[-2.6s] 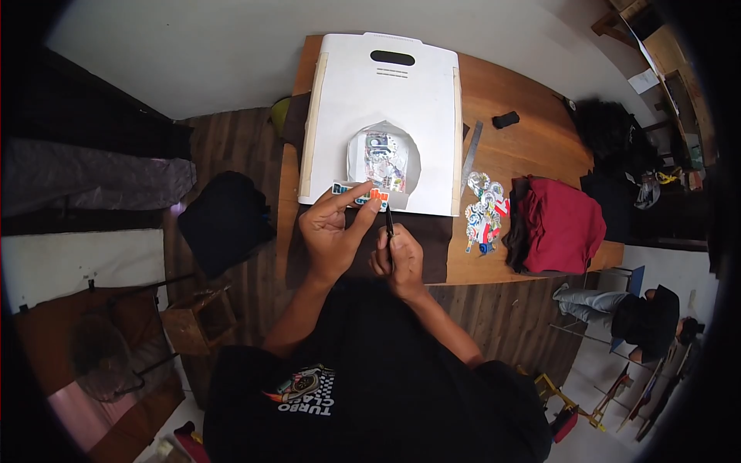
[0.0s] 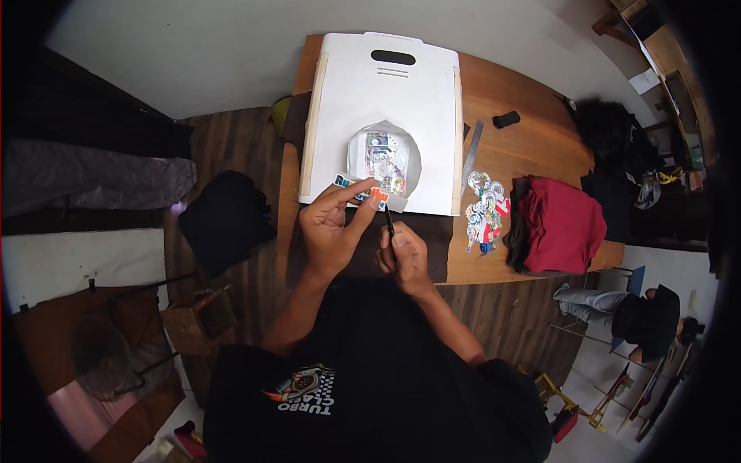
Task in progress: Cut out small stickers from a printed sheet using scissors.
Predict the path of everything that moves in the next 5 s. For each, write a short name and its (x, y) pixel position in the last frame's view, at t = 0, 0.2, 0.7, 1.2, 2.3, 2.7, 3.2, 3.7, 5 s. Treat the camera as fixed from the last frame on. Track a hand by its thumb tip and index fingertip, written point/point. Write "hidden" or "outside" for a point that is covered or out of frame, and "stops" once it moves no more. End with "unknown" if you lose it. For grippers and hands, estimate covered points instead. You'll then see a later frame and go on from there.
colorful lettered sticker strip: (361, 193) (361, 196) (361, 204) (366, 209) (384, 217) (388, 222) (386, 219) (374, 211) (364, 213)
left hand: (370, 198)/(366, 174) (371, 197)/(367, 175) (371, 199)/(370, 182) (374, 200)/(376, 183) (378, 208)/(380, 193) (381, 210)/(383, 194) (380, 207)/(381, 187) (375, 202)/(381, 187) (370, 201)/(378, 189)
right hand: (392, 232)/(378, 243) (392, 231)/(378, 242) (395, 232)/(380, 241) (398, 227)/(380, 238) (405, 223)/(383, 236) (405, 224)/(380, 228) (404, 224)/(383, 234) (403, 227)/(383, 240) (398, 228)/(381, 240)

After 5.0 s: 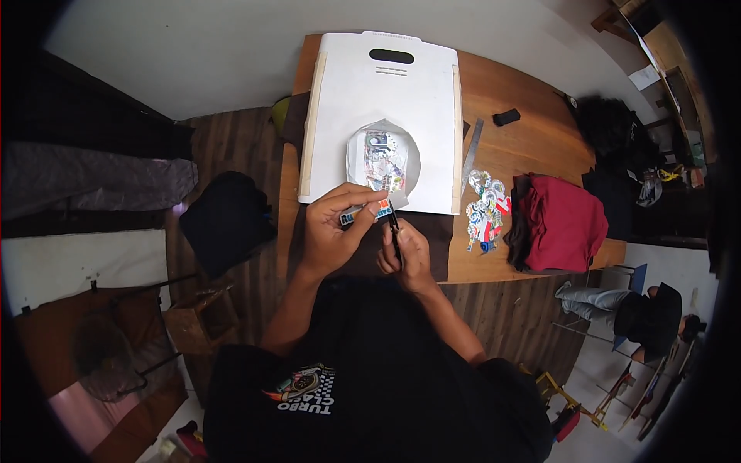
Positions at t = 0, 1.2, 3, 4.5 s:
colorful lettered sticker strip: (365, 213) (361, 207) (363, 200) (345, 162)
small black scissors: (394, 226) (390, 225) (391, 223) (376, 202)
left hand: (371, 201)/(379, 189) (367, 197)/(374, 182) (367, 193)/(350, 171) (351, 165)/(335, 146)
right hand: (400, 227)/(382, 240) (395, 231)/(380, 243) (395, 229)/(378, 240) (366, 194)/(359, 174)

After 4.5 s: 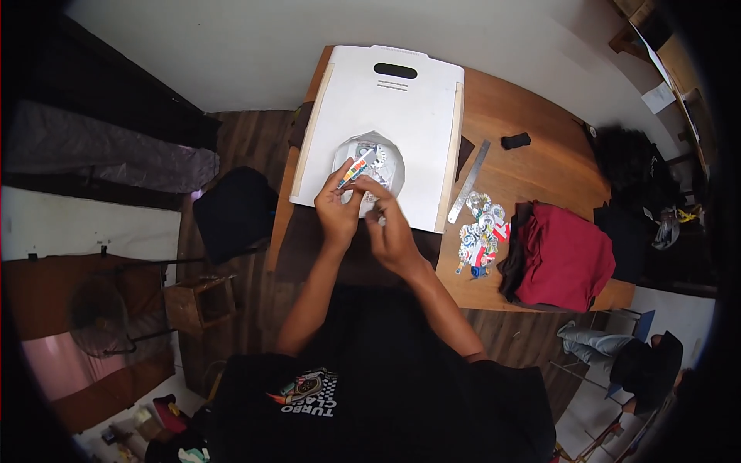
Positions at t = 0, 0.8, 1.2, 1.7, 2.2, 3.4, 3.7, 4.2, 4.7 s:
colorful lettered sticker strip: (354, 172) (345, 178) (351, 177) (358, 192) (364, 196) (372, 202) stops
small black scissors: (376, 214) (385, 195) (379, 206) (393, 213) (395, 216) (398, 216) (397, 217) (398, 219) hidden
left hand: (359, 175)/(347, 156) (321, 183)/(332, 164) (329, 181)/(338, 164) (360, 186)/(354, 172) (366, 191)/(362, 174) (378, 199)/(374, 180) stops
right hand: (369, 206)/(362, 185) (383, 199)/(376, 172) (378, 208)/(368, 180) (394, 221)/(382, 230) (399, 224)/(384, 236) stops

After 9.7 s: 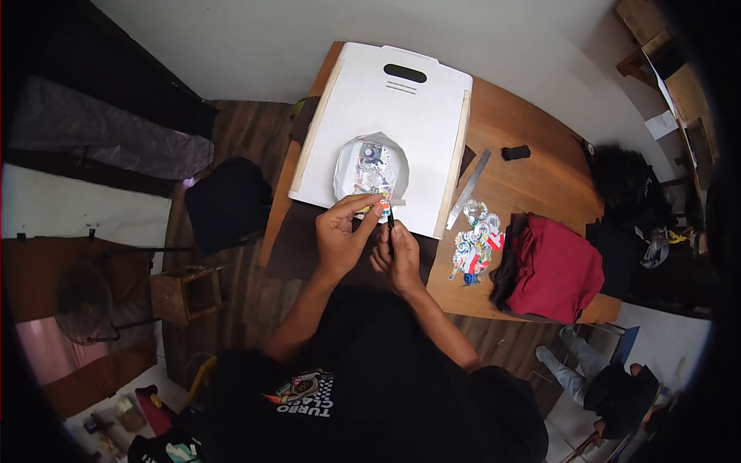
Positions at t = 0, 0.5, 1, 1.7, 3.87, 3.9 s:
colorful lettered sticker strip: (369, 208) (366, 208) (361, 202) (366, 214) (375, 190) (374, 190)
small black scissors: (390, 222) (387, 220) (393, 207) (393, 206) (392, 231) (392, 231)
left hand: (374, 206)/(376, 189) (369, 207)/(369, 190) (366, 199)/(357, 177) (374, 220)/(375, 185) (372, 206)/(371, 176) (372, 206)/(371, 176)
right hand: (393, 224)/(380, 237) (388, 221)/(375, 235) (394, 209)/(376, 218) (373, 210)/(373, 212) (397, 236)/(380, 248) (397, 236)/(379, 248)

